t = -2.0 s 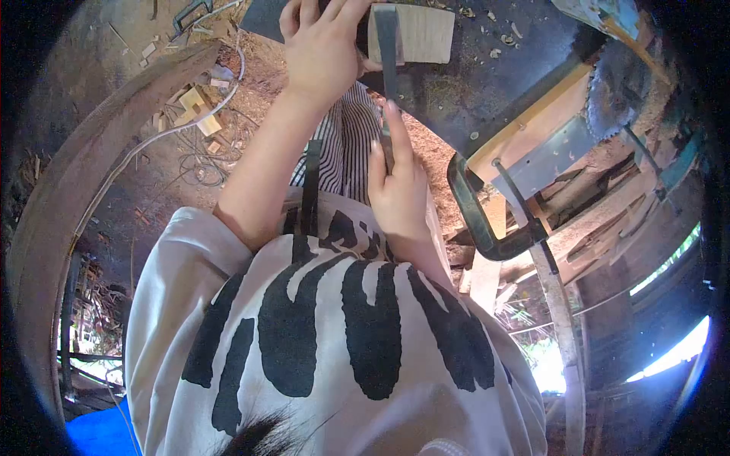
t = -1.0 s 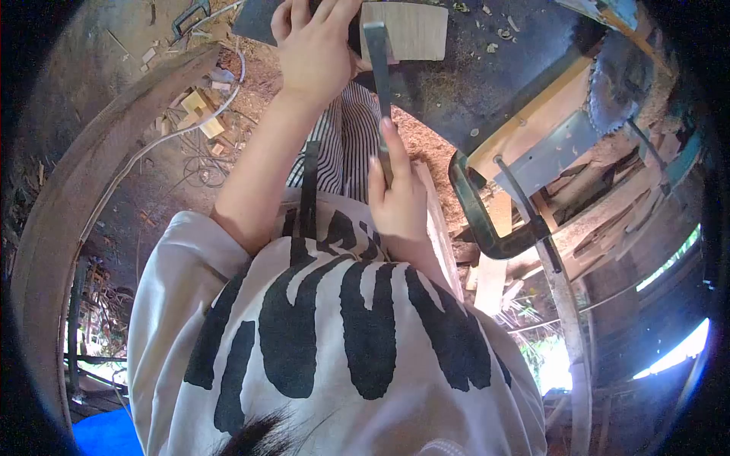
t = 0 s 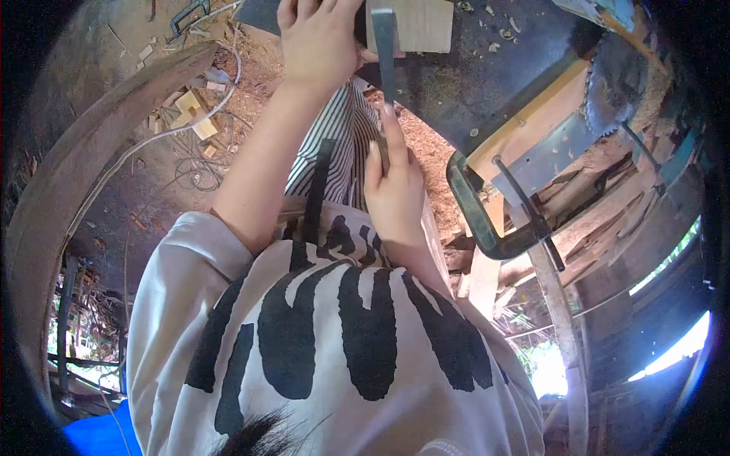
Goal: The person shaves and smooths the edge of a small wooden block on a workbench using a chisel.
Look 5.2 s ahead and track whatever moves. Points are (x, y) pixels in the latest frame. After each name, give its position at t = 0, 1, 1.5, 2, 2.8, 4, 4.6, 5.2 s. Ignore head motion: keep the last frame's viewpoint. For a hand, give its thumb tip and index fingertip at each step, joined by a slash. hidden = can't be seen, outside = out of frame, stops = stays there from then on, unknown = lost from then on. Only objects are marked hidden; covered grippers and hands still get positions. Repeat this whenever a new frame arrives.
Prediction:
chisel with wooden handle: (388, 93) (393, 74) (392, 97) (392, 110) (388, 99) (390, 105) (406, 68) (391, 109)
left hand: (366, 27)/outside (371, 35)/outside (375, 39)/outside (378, 42)/outside (367, 30)/outside (371, 38)/outside (365, 35)/outside (375, 41)/outside
right hand: (370, 146)/(384, 105) (373, 133)/(392, 88) (373, 153)/(391, 109) (377, 165)/(393, 123) (369, 151)/(386, 112) (370, 159)/(382, 120) (386, 119)/(404, 83) (374, 163)/(386, 124)

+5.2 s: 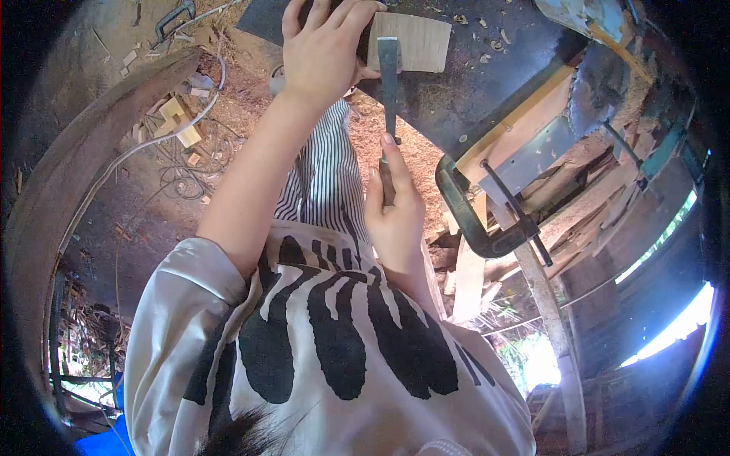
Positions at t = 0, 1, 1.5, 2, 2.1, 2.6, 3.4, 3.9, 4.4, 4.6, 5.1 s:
chisel with wooden handle: (390, 121) (395, 124) (390, 128) (381, 107) (398, 58) (384, 127) (386, 103) (394, 128) (392, 129) (389, 121) (400, 130)
left hand: (375, 54)/(375, 6) (367, 44)/(374, 6) (373, 61)/(377, 11) (369, 53)/(375, 7) (373, 60)/(378, 14) (367, 51)/(375, 6) (369, 61)/(372, 6) (381, 68)/(381, 4) (375, 64)/(380, 7) (375, 63)/(382, 6) (391, 80)/(388, 10)
right hand: (374, 173)/(386, 135) (379, 171)/(395, 136) (371, 180)/(390, 139) (360, 153)/(380, 115) (377, 102)/(400, 58) (366, 182)/(382, 143) (364, 154)/(380, 116) (375, 179)/(390, 140) (374, 184)/(391, 141) (367, 174)/(385, 134) (383, 176)/(403, 142)

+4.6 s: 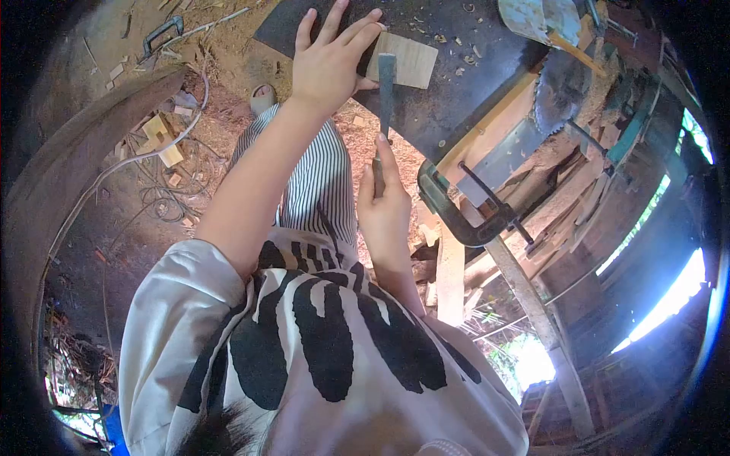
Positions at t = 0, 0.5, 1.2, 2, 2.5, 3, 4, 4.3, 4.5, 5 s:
chisel with wooden handle: (384, 125) (393, 133) (392, 136) (397, 122) (391, 115) (401, 136) (397, 141) (410, 118) (407, 123) (408, 110)
left hand: (370, 76)/(379, 27) (383, 92)/(384, 31) (377, 86)/(382, 30) (376, 76)/(377, 19) (372, 79)/(375, 21) (378, 83)/(385, 26) (377, 92)/(396, 44) (384, 84)/(395, 36) (385, 81)/(394, 32) (379, 81)/(395, 30)
right hand: (366, 172)/(381, 136) (380, 173)/(396, 143) (368, 177)/(388, 146) (379, 166)/(396, 132) (375, 165)/(386, 129) (387, 183)/(400, 149) (384, 183)/(397, 154) (395, 161)/(409, 128) (392, 170)/(407, 139) (391, 154)/(406, 122)

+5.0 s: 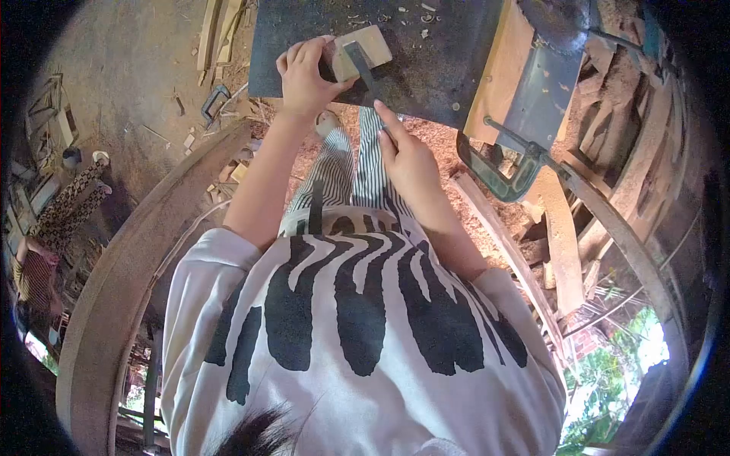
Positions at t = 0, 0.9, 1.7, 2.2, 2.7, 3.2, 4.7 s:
chisel with wooden handle: (374, 93) (386, 57) (402, 120) hidden hidden hidden (425, 126)
small wooden block: (358, 54) (359, 66) (369, 65) (373, 68) (364, 75) (364, 75) (371, 64)
left hand: (352, 81)/(331, 39) (351, 87)/(338, 44) (359, 48)/(348, 40) (373, 70)/(348, 31) (344, 117)/(324, 70) (331, 120)/(324, 71) (376, 89)/(354, 36)
right hand: (378, 135)/(378, 104) (383, 95)/(381, 63) (408, 164)/(408, 131) unknown

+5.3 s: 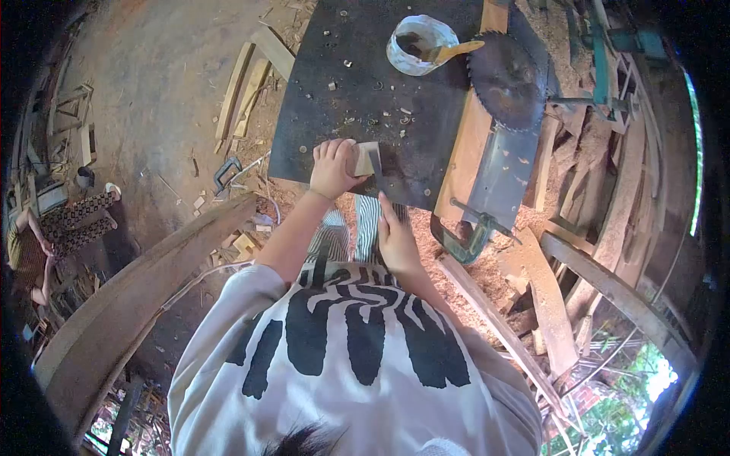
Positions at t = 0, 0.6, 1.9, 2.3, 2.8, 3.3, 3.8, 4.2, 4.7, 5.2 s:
chisel with wooden handle: (380, 190) (378, 180) (387, 185) (385, 182) (390, 186) (394, 194) (377, 206) (376, 206) (386, 217) (365, 213)
small wooden block: (362, 160) (363, 157) (363, 157) (362, 157) (363, 157) (365, 159) (372, 155) (371, 153) (366, 156) (342, 166)
left hand: (364, 176)/(352, 139) (366, 176)/(352, 139) (365, 174)/(354, 140) (363, 175)/(357, 140) (365, 174)/(356, 140) (367, 176)/(352, 140) (376, 144)/(378, 122) (373, 139)/(376, 119) (372, 157)/(364, 132) (344, 165)/(336, 151)
right hand: (381, 219)/(383, 193) (377, 211)/(379, 185) (387, 216)/(389, 190) (386, 212)/(388, 188) (390, 213)/(391, 189) (393, 223)/(395, 198) (382, 240)/(381, 212) (379, 243)/(380, 216) (387, 238)/(389, 214) (368, 244)/(370, 221)

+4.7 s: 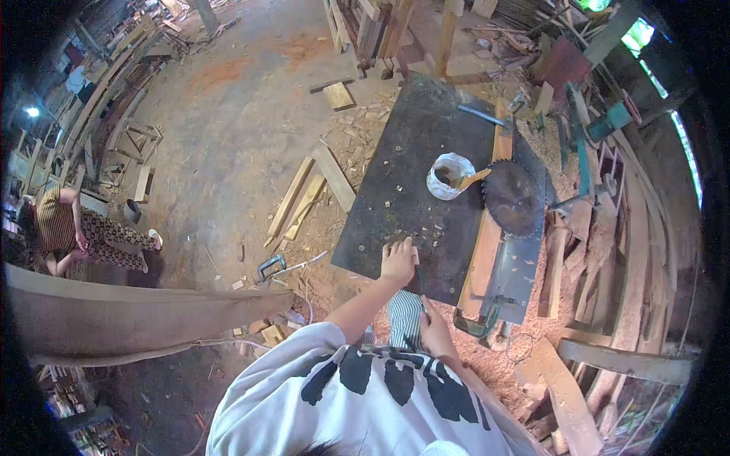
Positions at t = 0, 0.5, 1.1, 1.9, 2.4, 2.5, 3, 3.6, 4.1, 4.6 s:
chisel with wooden handle: (422, 299) (407, 295) (405, 285) (404, 283) (408, 271) (422, 265) (453, 269) (471, 279) (469, 269) (470, 267)
small wooden block: (409, 255) (393, 260) stops
left hand: (413, 256)/(410, 238) (393, 260)/(389, 249) (393, 260)/(389, 250) (393, 259)/(389, 249) (391, 260)/(386, 244) (400, 266)/(396, 250) (447, 312)/(458, 332) (452, 326)/(466, 341) (462, 337)/(473, 348) (468, 340)/(482, 347)
right hand: (422, 314)/(424, 297) (406, 319)/(409, 302) (403, 307)/(405, 290) (403, 303)/(406, 285) (407, 285)/(410, 266) (414, 277)/(418, 259) (457, 278)/(455, 251) (475, 289)/(471, 263) (474, 282)/(464, 250) (474, 283)/(464, 247)

